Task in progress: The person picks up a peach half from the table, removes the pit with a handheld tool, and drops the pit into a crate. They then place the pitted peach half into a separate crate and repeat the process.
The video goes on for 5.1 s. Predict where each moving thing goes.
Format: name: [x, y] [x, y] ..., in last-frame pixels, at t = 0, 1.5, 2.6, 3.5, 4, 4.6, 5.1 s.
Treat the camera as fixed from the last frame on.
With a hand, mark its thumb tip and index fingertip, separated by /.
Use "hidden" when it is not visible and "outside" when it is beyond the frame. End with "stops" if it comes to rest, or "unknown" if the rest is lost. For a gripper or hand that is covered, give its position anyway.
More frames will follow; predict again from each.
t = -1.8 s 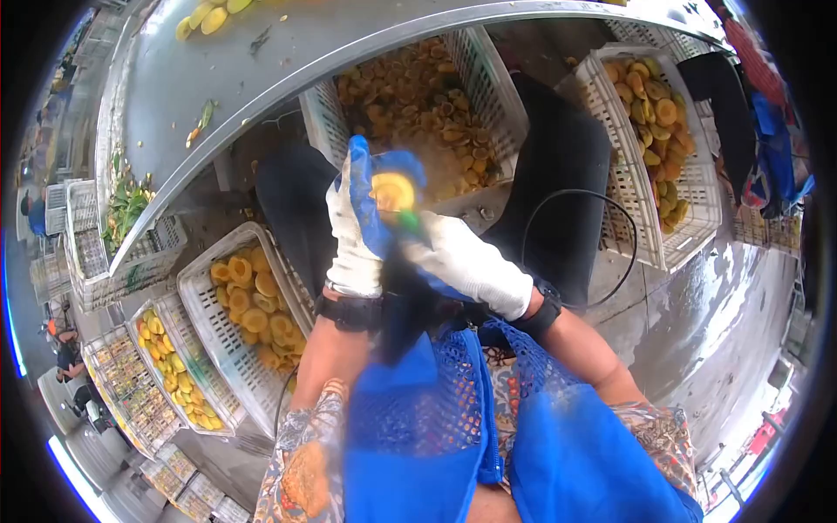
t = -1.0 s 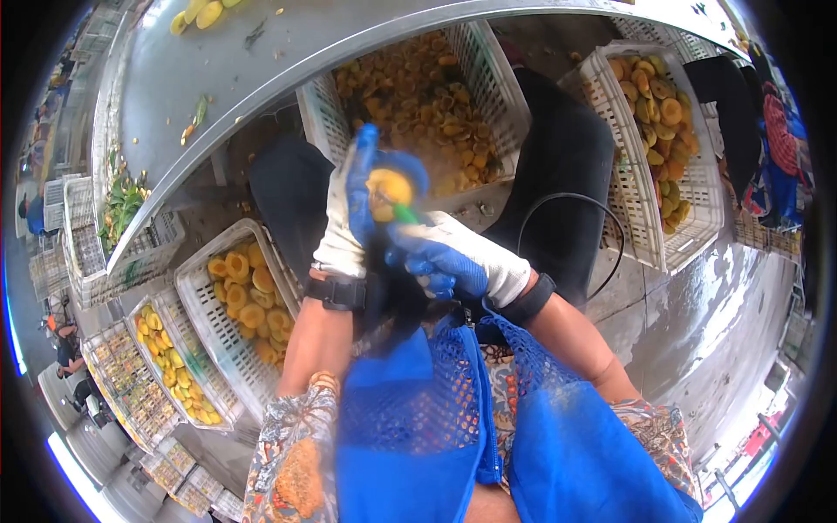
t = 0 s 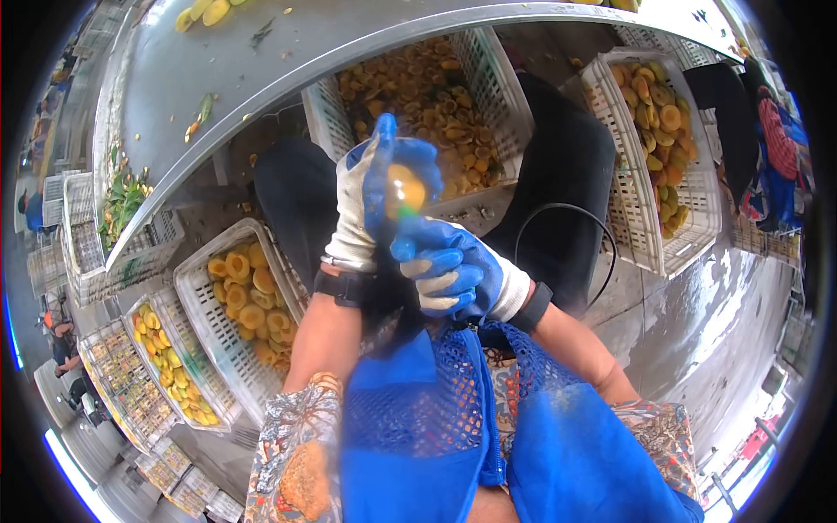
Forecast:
green-handled pitting tool: [405, 212] [454, 153] [469, 128] [402, 191] [408, 182] [402, 194] [409, 196]
yellow-orange peach half: hidden outside [296, 21] [382, 154] [386, 154] [384, 164] [401, 171]
left hand: [383, 122]/[422, 153] [192, 102]/[178, 87] [259, 18]/[311, 0] [338, 115]/[390, 120] [341, 117]/[397, 121] [346, 127]/[391, 135] [386, 121]/[411, 155]
right hand: [419, 220]/[410, 251] [449, 167]/[468, 167] [460, 149]/[467, 148] [403, 228]/[420, 206] [407, 216]/[425, 194] [396, 221]/[407, 223] [416, 211]/[409, 243]

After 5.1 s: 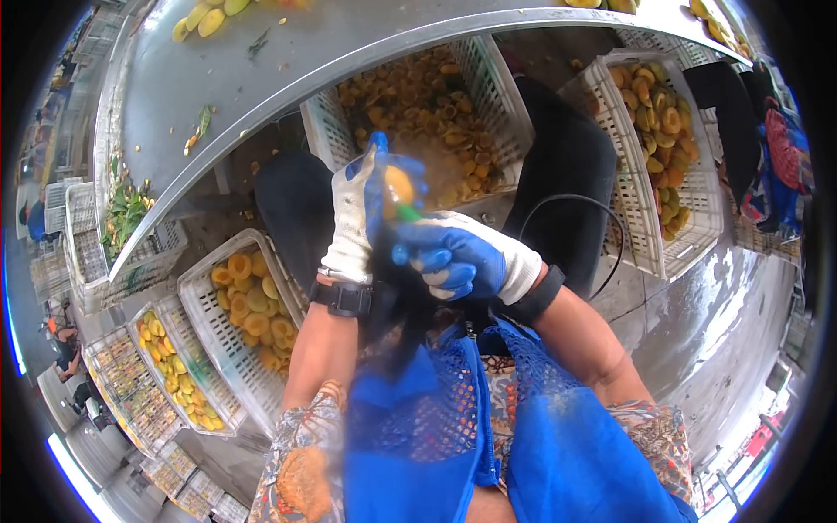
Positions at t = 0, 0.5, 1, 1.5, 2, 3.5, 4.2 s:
green-handled pitting tool: [405, 212] [450, 171] [428, 182] [441, 161] [427, 136] [402, 196] [408, 223]
yellow-orange peach half: [398, 186] [356, 152] [196, 291] hidden hidden hidden hidden
red-blushed peach half: outside outside outside outside [292, 107] [375, 177] [395, 195]
left hand: [383, 135]/[408, 168] [307, 127]/[351, 112] [156, 205]/[151, 200] outside [233, 94]/[294, 64] [312, 146]/[384, 136] [376, 137]/[412, 160]
right hand: [413, 227]/[406, 258] [440, 187]/[441, 202] [426, 198]/[442, 209] [438, 179]/[449, 187] [413, 164]/[427, 168] [399, 226]/[420, 200] [400, 245]/[407, 268]

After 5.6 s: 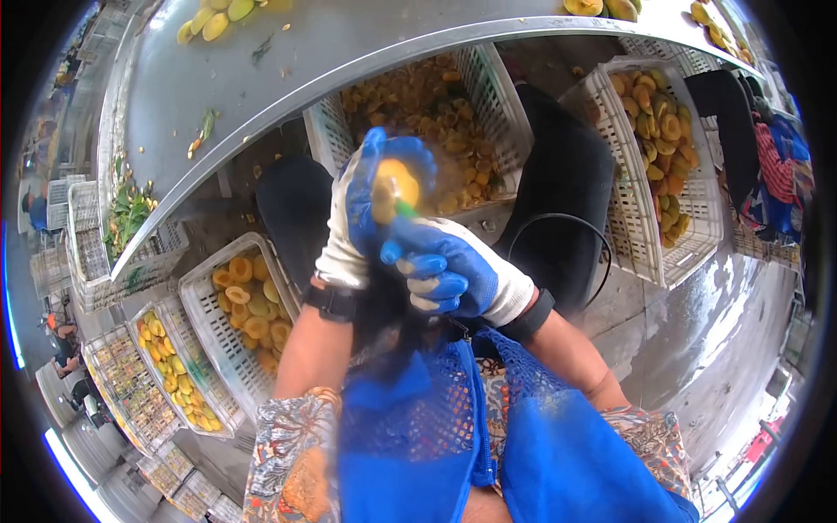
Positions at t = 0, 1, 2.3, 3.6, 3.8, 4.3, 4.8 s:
green-handled pitting tool: [404, 209] [409, 237] [440, 181] [491, 103] [497, 60] [436, 143] [428, 204]
red-blushed peach half: [395, 188] [406, 218] [214, 279] hidden hidden hidden hidden
orange peach half: outside outside outside outside [439, 60] [392, 157] [411, 172]
left hand: [368, 137]/[410, 149] [410, 163]/[432, 194] [175, 266]/[190, 233] outside [380, 92]/[421, 29] [352, 123]/[412, 108] [360, 126]/[418, 115]
right hand: [408, 222]/[397, 258] [411, 253]/[412, 288] [435, 199]/[450, 169] [488, 106]/[465, 129] [519, 44]/[462, 87] [421, 172]/[435, 140] [423, 238]/[445, 216]

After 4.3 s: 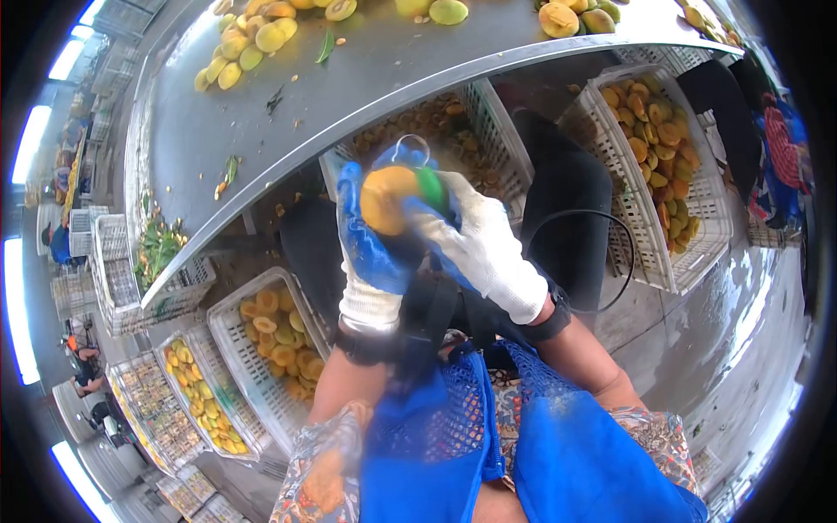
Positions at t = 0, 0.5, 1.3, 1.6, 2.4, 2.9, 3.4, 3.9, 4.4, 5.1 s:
green-handled pitting tool: [428, 183] [427, 237] [432, 254] [423, 273] [432, 244] [437, 225] [459, 240] [454, 196] [465, 175] [396, 225]
orange peach half: [390, 199] [407, 210] [423, 231] [416, 251] [429, 220] [415, 207] [238, 337] hidden hidden hidden
pale yellow peach half: hidden hidden hidden hidden hidden hidden hidden hidden [262, 40] [359, 201]
left hand: [355, 172]/[406, 153] [362, 174]/[412, 159] [405, 176]/[438, 196] [412, 202]/[435, 218] [397, 177]/[433, 184] [400, 199]/[428, 189] [204, 318]/[224, 313] [241, 66]/[225, 63] [246, 32]/[256, 30] [314, 192]/[346, 158]
right hand: [416, 210]/[428, 180] [424, 266]/[443, 246] [433, 270]/[428, 294] [427, 285]/[420, 317] [448, 249]/[439, 268] [459, 230]/[443, 258] [465, 250]/[470, 240] [456, 229]/[454, 209] [457, 201]/[460, 187] [392, 254]/[410, 233]

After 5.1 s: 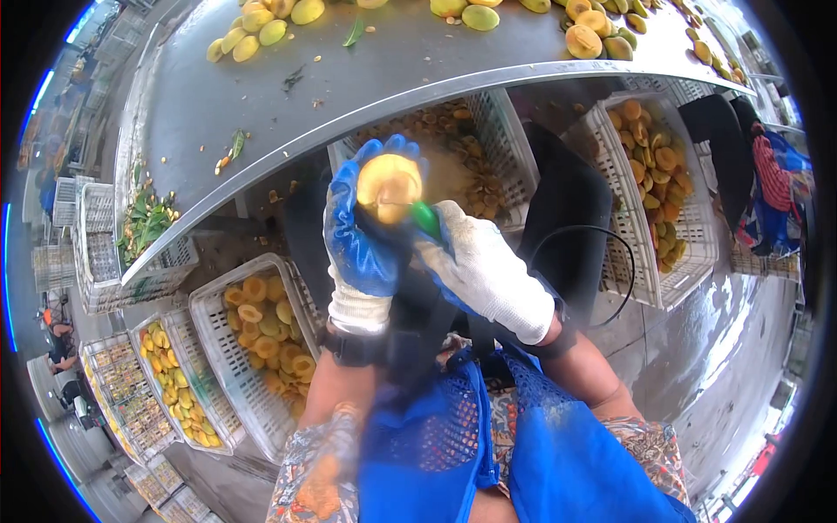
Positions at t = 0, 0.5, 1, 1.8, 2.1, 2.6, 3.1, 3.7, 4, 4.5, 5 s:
green-handled pitting tool: [422, 216] [428, 256] [437, 252] [435, 251] [429, 256] [451, 215] [456, 209] [483, 184] [512, 127] [458, 170] [457, 191]
pale yellow peach half: [390, 187] [415, 222] [415, 232] [424, 230] [427, 235] [318, 228] hidden hidden hidden hidden hidden
small yellow-green peach half: [307, 10] [307, 10] [307, 10] [307, 10] [307, 10] [307, 10] [307, 10] [344, 27] [383, 90] [418, 201] [414, 209]
left hand: [345, 171]/[379, 141] [378, 177]/[419, 179] [398, 181]/[437, 190] [401, 181]/[437, 196] [423, 183]/[450, 205] [277, 195]/[311, 174] [275, 94]/[262, 76] [358, 17]/[351, 10] [368, 71]/[376, 54] [409, 166]/[423, 152] [388, 180]/[423, 170]
right hand: [416, 245]/[435, 226] [416, 277]/[426, 284] [440, 266]/[433, 299] [443, 262]/[436, 293] [447, 264]/[436, 292] [451, 230]/[463, 226] [454, 223]/[468, 230] [481, 197]/[479, 205] [501, 135]/[488, 151] [435, 197]/[444, 178] [445, 217]/[445, 203]

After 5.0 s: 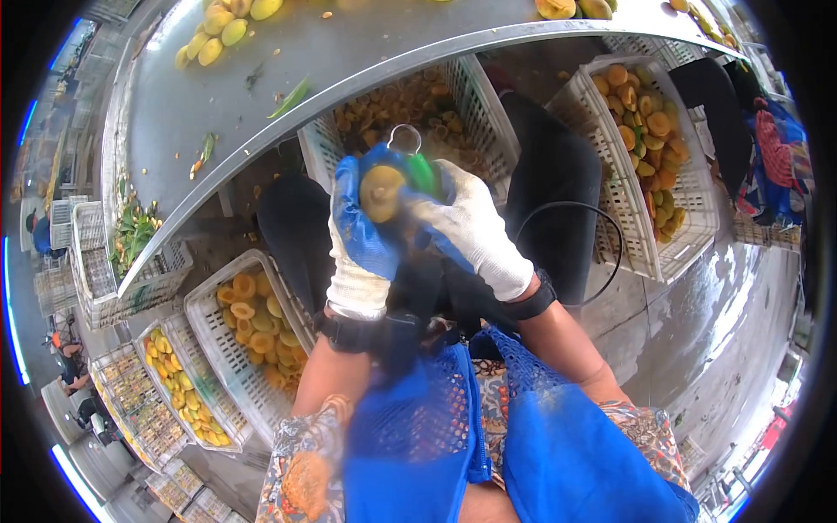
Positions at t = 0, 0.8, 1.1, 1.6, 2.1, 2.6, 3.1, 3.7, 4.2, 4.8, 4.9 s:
green-handled pitting tool: [418, 170] [416, 218] [407, 223] [407, 248] [399, 246] [404, 248] [405, 250] [421, 191] [430, 205] [444, 177] [443, 179]
small yellow-green peach half: [383, 192] [387, 199] [384, 206] [390, 224] [386, 229] [392, 223] [398, 231] [354, 196] [227, 339] hidden hidden
left hand: [345, 166]/[382, 151] [347, 157]/[389, 142] [341, 160]/[388, 147] [368, 164]/[410, 191] [356, 173]/[398, 185] [354, 171]/[401, 181] [416, 176]/[428, 214] [305, 158]/[339, 145] [190, 245]/[170, 237] outside [438, 15]/outside
right hand: [405, 199]/[408, 184] [408, 244]/[427, 227] [404, 257]/[422, 233] [402, 269]/[412, 269] [398, 262]/[394, 289] [395, 264]/[401, 286] [408, 261]/[406, 291] [412, 218]/[412, 236] [426, 225]/[445, 218] [442, 191]/[447, 187] [443, 194]/[447, 183]

